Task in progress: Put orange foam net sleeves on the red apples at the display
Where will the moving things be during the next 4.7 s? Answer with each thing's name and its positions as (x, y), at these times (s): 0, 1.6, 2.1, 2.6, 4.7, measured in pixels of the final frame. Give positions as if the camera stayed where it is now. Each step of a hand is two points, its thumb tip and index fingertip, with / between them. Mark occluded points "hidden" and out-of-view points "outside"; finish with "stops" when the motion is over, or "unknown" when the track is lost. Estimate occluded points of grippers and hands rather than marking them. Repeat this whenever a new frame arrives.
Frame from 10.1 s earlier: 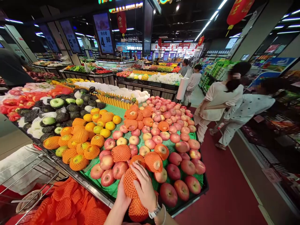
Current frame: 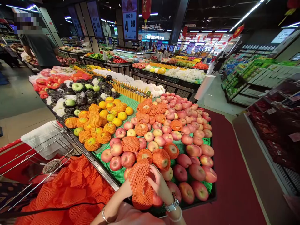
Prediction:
orange foam net sleeve: (140, 177) hidden hidden (142, 163) (140, 172)
red apple: hidden (159, 144) (153, 152) (147, 160) (141, 173)
right hand: (148, 177)/(146, 165) (161, 146)/(160, 142) unknown

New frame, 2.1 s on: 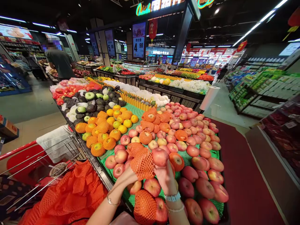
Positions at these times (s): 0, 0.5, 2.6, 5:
orange foam net sleeve: hidden (146, 170) (143, 180) (151, 196)
red apple: (157, 160) (151, 168) (144, 181) (152, 192)

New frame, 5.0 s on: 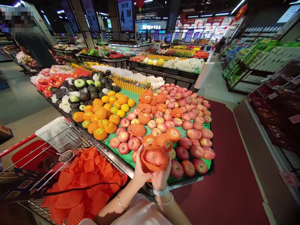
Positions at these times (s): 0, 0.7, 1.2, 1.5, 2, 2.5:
orange foam net sleeve: (154, 160) (142, 161) (146, 160) (146, 162) (147, 161) (146, 159)
red apple: (154, 157) (142, 161) (146, 160) (146, 162) (147, 161) (146, 159)
left hand: (153, 177)/(143, 147) (122, 157)/(136, 151) (135, 153)/(139, 152) (137, 154)/(140, 151) (135, 153)/(139, 154) (138, 152)/(141, 150)
right hand: (166, 160)/(160, 147) (148, 163)/(145, 156) (156, 157)/(152, 151) (156, 157)/(149, 154) (157, 159)/(155, 149) (157, 155)/(149, 150)

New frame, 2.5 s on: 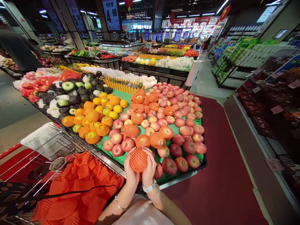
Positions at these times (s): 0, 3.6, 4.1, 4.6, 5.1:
orange foam net sleeve: (139, 160) hidden (144, 93) stops
red apple: (139, 160) hidden (144, 93) stops
orange foam net sleeve: hidden hidden hidden (93, 170) (127, 156)
left hand: (131, 154)/(133, 151) (102, 169)/(101, 169) unknown

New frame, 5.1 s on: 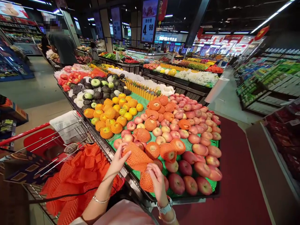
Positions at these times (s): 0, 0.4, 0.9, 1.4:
orange foam net sleeve: (137, 157) (147, 164) (149, 172) (149, 179)
left hand: (131, 151)/(129, 146) (137, 158)/(135, 159) (141, 165)/(141, 169) (150, 182)/(156, 179)
right hand: (149, 168)/(147, 163) (158, 170)/(154, 171) (156, 180)/(154, 164) (153, 187)/(150, 168)

